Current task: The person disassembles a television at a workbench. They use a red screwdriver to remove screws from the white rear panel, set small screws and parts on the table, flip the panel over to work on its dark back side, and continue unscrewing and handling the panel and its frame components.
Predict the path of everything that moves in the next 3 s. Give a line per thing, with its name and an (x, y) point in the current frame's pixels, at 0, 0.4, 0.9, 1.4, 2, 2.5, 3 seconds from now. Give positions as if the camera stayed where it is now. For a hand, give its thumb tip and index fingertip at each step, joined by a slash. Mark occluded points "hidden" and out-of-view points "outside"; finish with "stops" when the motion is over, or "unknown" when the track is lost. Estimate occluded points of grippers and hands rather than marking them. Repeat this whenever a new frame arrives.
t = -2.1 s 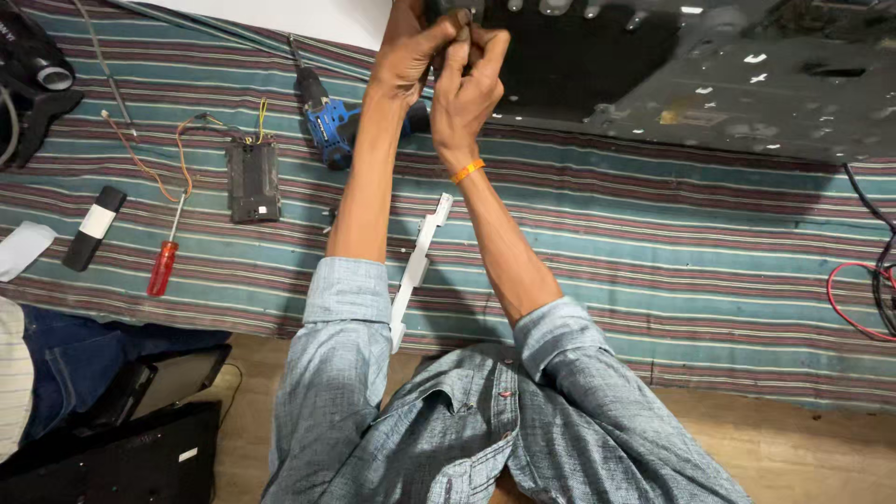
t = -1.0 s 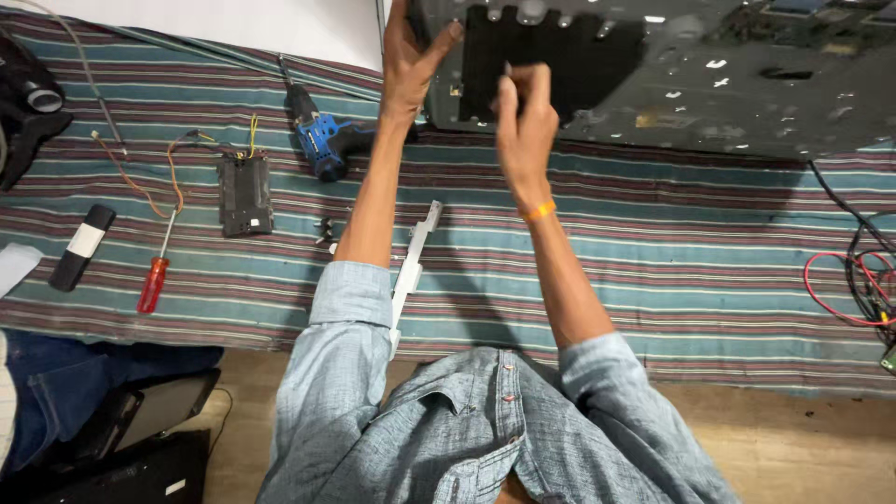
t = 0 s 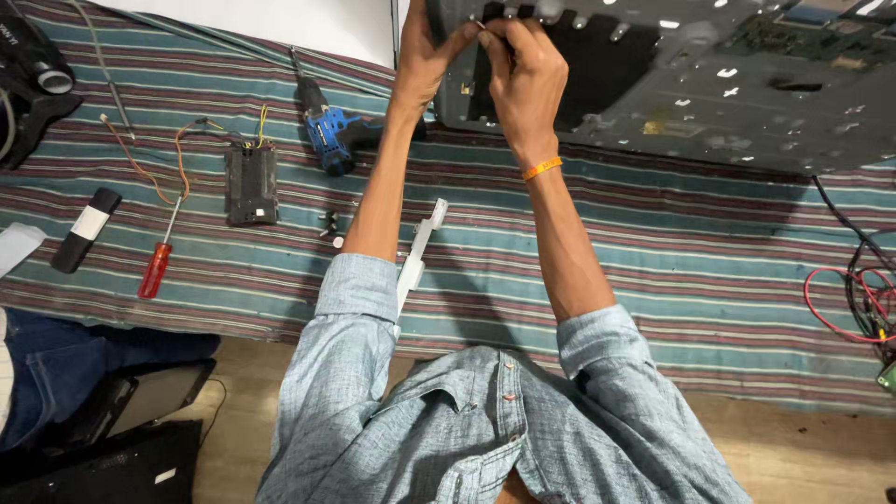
left hand: (480, 27)/outside (476, 27)/outside (475, 18)/outside (472, 1)/outside (473, 16)/outside (445, 9)/outside outside
right hand: (487, 34)/(493, 30) (486, 33)/(495, 31) (486, 24)/(497, 24) (477, 25)/(484, 29) (470, 33)/(480, 39) (471, 31)/(478, 38) (468, 14)/(468, 23)

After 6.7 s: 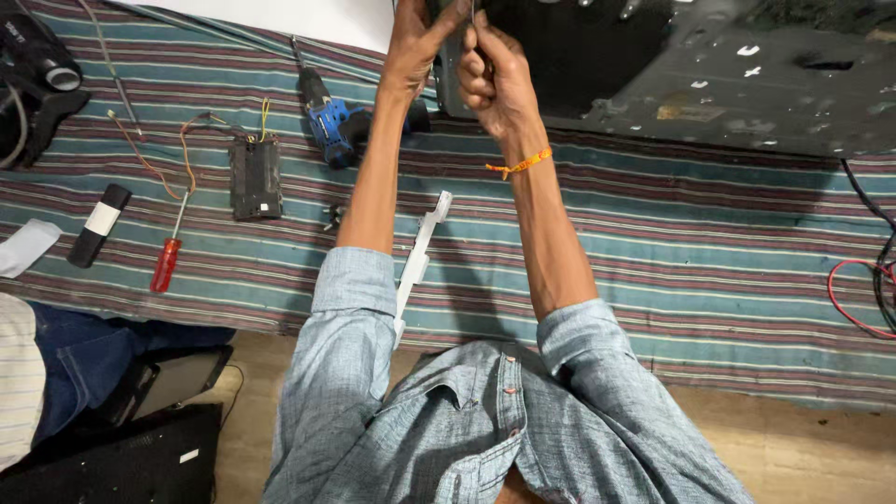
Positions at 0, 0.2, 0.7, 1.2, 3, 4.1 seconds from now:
metal TV back panel: (675, 59) (686, 58) (697, 58) (701, 61) (680, 49) (628, 243)
small yellow-handled pliers: (473, 14) (480, 11) (491, 7) (495, 11) (551, 92) (670, 373)
left hand: (472, 1)/outside outside outside outside outside (405, 291)/(424, 263)
right hand: (488, 17)/(478, 45) (488, 15)/(478, 47) (499, 12)/(486, 42) (499, 17)/(490, 40) (557, 101)/(544, 118) (712, 371)/(700, 360)

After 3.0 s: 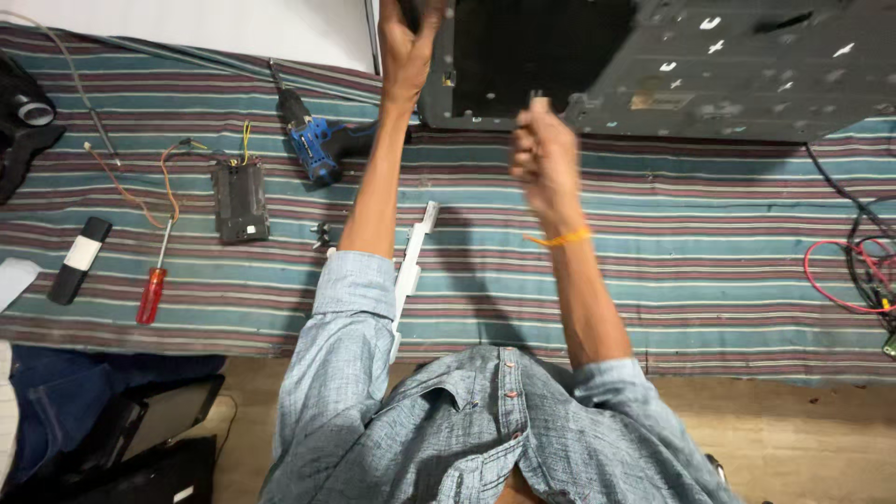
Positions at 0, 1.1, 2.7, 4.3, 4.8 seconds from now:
metal TV back panel: (658, 49) (617, 245) (617, 254) stops
LED backlight strip with yellow backing: hidden (441, 232) hidden hidden (290, 249)
small yellow-handled pliers: (536, 97) (669, 365) (486, 238) (472, 232) (473, 234)
left hand: outside (401, 303)/(419, 274) unknown
right hand: (543, 105)/(531, 122) (709, 359)/(695, 349) (487, 242)/(489, 243) (470, 234)/(472, 235) (474, 237)/(475, 237)

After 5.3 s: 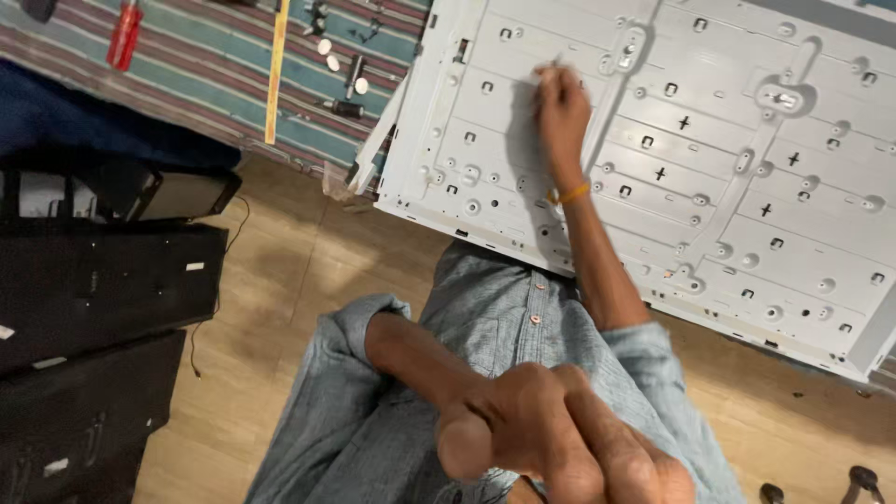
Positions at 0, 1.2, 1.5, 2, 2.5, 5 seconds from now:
metal TV back panel: (665, 147) (665, 147) (665, 147) (639, 137) (646, 143) (652, 167)
small yellow-handled pliers: (554, 63) (839, 275) (850, 284) (872, 303) (895, 323) (895, 323)
left hand: (467, 400)/outside (474, 446)/(513, 441) (511, 273)/(525, 240) (450, 232)/(471, 215) (468, 228)/(464, 198) unknown
right hand: (549, 67)/(540, 75) (877, 240)/(852, 235) outside (836, 261)/(847, 258) (853, 214)/(863, 203) (681, 233)/(695, 219)

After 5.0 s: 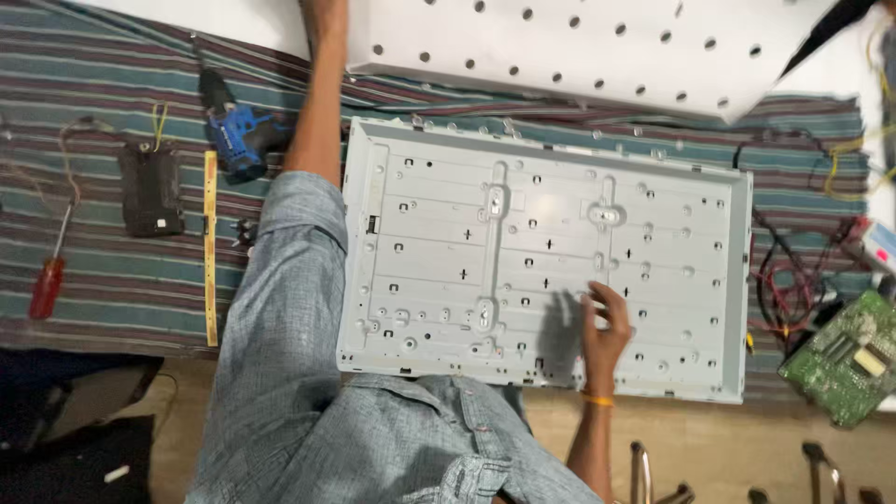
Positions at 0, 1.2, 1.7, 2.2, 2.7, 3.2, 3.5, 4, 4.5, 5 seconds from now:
white perforated reflector sheet: hidden hidden (512, 170) (539, 206) (513, 243) (510, 245) (503, 251) (509, 254) stops
right hand: (587, 298)/(593, 284) (709, 310)/(714, 297) (799, 292)/(789, 262) (724, 283)/(723, 280) (723, 355)/(707, 353) (733, 364)/(742, 367) (716, 370)/(732, 372) (736, 377)/(740, 376) (736, 374)/(749, 373) (733, 376)/(747, 378)

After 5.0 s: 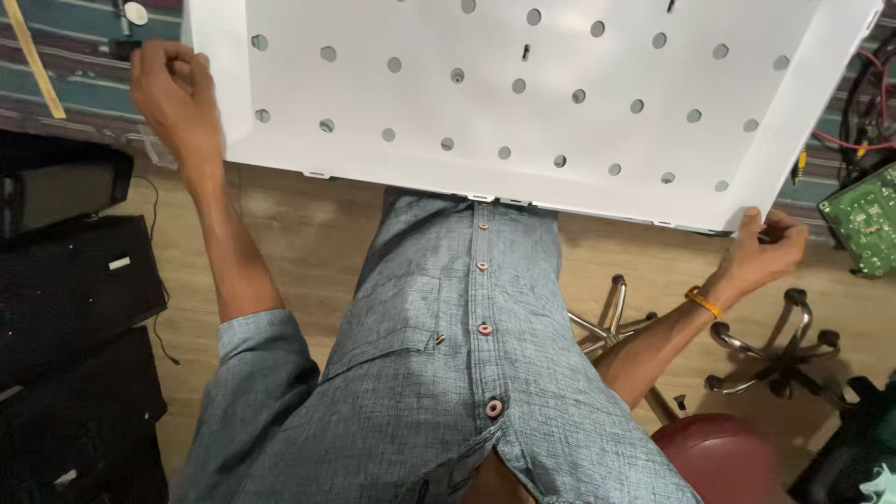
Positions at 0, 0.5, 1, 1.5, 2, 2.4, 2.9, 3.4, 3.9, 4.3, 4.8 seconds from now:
white perforated reflector sheet: (526, 53) (521, 53) (523, 52) (525, 49) (532, 43) outside outside outside outside (537, 10) (520, 18)
left hand: (199, 60)/(193, 61) (193, 62)/(188, 65) (183, 54)/(186, 63) (194, 53)/(192, 56) (198, 76)/(202, 82) (248, 67)/(248, 57) (257, 56)/(264, 49) (254, 51)/(259, 45) (248, 52)/(242, 58) (226, 59)/(216, 67) (210, 69)/(208, 74)
right hand: (751, 216)/(767, 219) (751, 213)/(760, 222) (759, 217)/(763, 225) (749, 210)/(767, 202) (750, 204)/(782, 198) (785, 180)/(814, 174) (802, 162)/(823, 161) (798, 157)/(822, 156) (811, 161)/(835, 161) (753, 155)/(798, 144) (729, 166)/(791, 135)

